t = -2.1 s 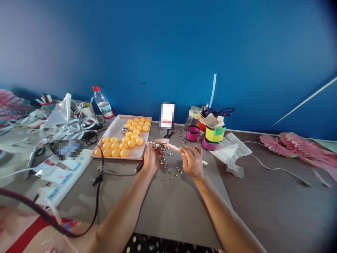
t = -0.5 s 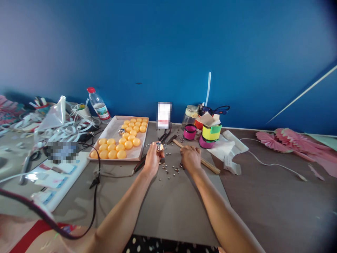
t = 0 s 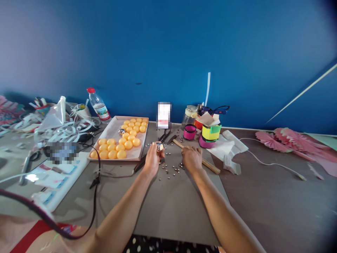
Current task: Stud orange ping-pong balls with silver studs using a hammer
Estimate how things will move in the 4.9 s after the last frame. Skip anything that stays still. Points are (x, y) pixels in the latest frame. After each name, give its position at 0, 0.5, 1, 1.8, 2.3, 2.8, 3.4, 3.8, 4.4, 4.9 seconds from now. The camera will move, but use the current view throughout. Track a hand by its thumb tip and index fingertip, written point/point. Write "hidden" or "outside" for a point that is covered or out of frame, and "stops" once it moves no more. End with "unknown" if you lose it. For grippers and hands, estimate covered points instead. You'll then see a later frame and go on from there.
silver-studded ping-pong ball: (160, 147) (162, 147) (166, 149) (167, 150) (167, 151) (165, 149) (162, 148) (163, 149) (165, 149) (167, 150)
left hand: (156, 142)/(160, 146) (158, 142)/(162, 146) (164, 144)/(169, 149) (165, 145)/(169, 150) (165, 148)/(168, 152) (160, 144)/(167, 151) (158, 141)/(165, 149) (159, 142)/(166, 149) (160, 144)/(167, 151) unknown
right hand: (186, 153)/(183, 154) (178, 152)/(175, 150) (173, 153)/(173, 153) (171, 153)/(171, 155) (170, 153)/(172, 158) (175, 154)/(174, 152) (179, 163)/(179, 159) (183, 163)/(181, 164) (176, 152)/(176, 153) (174, 154)/(174, 154)

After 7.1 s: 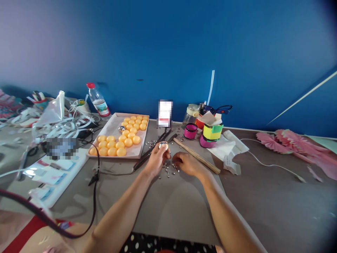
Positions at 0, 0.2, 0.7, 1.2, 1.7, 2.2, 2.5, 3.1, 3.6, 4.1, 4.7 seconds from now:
silver-studded ping-pong ball: (163, 146) (163, 146) (162, 144) (162, 145) (166, 148) (168, 149) (169, 149) (170, 150) (169, 150) (165, 147) (163, 146)
left hand: (167, 145)/(167, 146) (165, 143)/(166, 145) (163, 142)/(164, 143) (159, 140)/(165, 144) (162, 142)/(169, 144) (166, 145)/(172, 147) (166, 146)/(172, 147) (170, 149)/(173, 149) (165, 144)/(172, 147) (165, 144)/(168, 144) (162, 141)/(167, 143)
right hand: (177, 163)/(173, 162) (178, 158)/(174, 157) (177, 160)/(171, 160) (175, 159)/(172, 161) (178, 148)/(179, 151) (175, 151)/(176, 152) (173, 152)/(175, 153) (173, 152)/(177, 153) (178, 151)/(178, 150) (178, 159)/(174, 159) (179, 163)/(175, 165)

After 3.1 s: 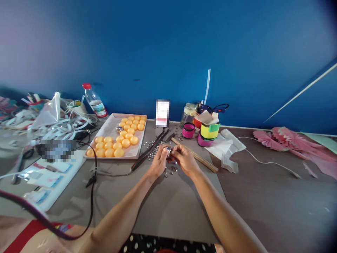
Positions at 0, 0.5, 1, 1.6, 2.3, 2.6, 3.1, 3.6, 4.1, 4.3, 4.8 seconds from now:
silver-studded ping-pong ball: (167, 150) (166, 150) (162, 147) (161, 146) (164, 148) (164, 148) (164, 149) (165, 149) (167, 152) (167, 152) (162, 148)
left hand: (167, 149)/(170, 149) (162, 144)/(169, 147) (163, 144)/(166, 144) (159, 142)/(165, 143) (171, 153)/(167, 144) (172, 153)/(168, 145) (173, 154)/(167, 145) (166, 148)/(169, 145) (164, 146)/(170, 147) (165, 147)/(170, 148) (157, 141)/(165, 144)
right hand: (170, 152)/(175, 153) (176, 151)/(176, 150) (176, 159)/(172, 159) (177, 163)/(173, 165) (174, 153)/(171, 155) (172, 154)/(170, 156) (170, 152)/(172, 157) (175, 149)/(177, 152) (171, 152)/(173, 154) (171, 153)/(173, 155) (174, 153)/(174, 153)

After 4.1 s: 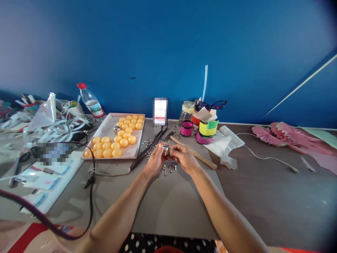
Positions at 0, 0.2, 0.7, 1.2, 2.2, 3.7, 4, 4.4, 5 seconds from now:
silver-studded ping-pong ball: (165, 150) (166, 150) (160, 147) (158, 146) (161, 148) stops
left hand: (162, 145)/(168, 146) (163, 145)/(169, 147) (155, 140)/(163, 142) (152, 138)/(161, 142) (157, 140)/(164, 144) (161, 142)/(167, 145) (161, 143)/(167, 145) (161, 143)/(166, 145) (159, 142)/(165, 144)
right hand: (169, 151)/(171, 153) (169, 151)/(172, 153) (173, 152)/(172, 151) (177, 155)/(174, 155) (170, 150)/(171, 150) (167, 152)/(166, 154) (167, 152)/(167, 154) (167, 152)/(168, 154) (170, 149)/(172, 150)

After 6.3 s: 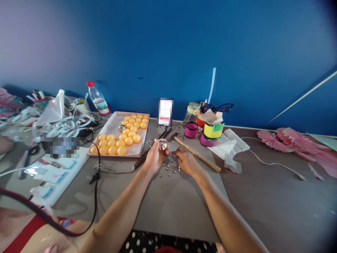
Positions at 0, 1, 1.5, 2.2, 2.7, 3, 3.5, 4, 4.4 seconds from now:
left hand: (157, 138)/(165, 142) (160, 139)/(167, 143) (161, 140)/(168, 143) stops
right hand: (178, 156)/(171, 157) (176, 150)/(175, 148) (178, 149)/(180, 146) (173, 151)/(174, 150) (170, 154)/(170, 155) stops

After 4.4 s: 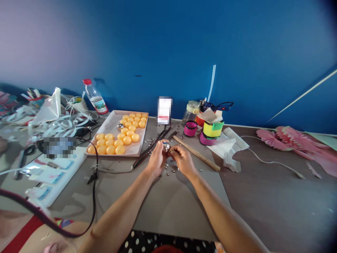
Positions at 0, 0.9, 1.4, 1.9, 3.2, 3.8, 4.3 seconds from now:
wooden-handled hammer: (192, 149) (192, 149) (192, 149) (192, 149) (178, 147) stops
silver-studded ping-pong ball: (166, 147) (166, 147) (166, 148) (164, 145) (155, 141) stops
left hand: (162, 140)/(168, 143) (162, 141)/(168, 143) (163, 143)/(168, 144) (160, 140)/(168, 142) (149, 135)/(158, 141) (145, 135)/(155, 137) (145, 135)/(155, 137)
right hand: (171, 152)/(170, 154) (171, 152)/(170, 155) (171, 152)/(171, 155) (185, 144)/(184, 144) (183, 146)/(180, 150) stops

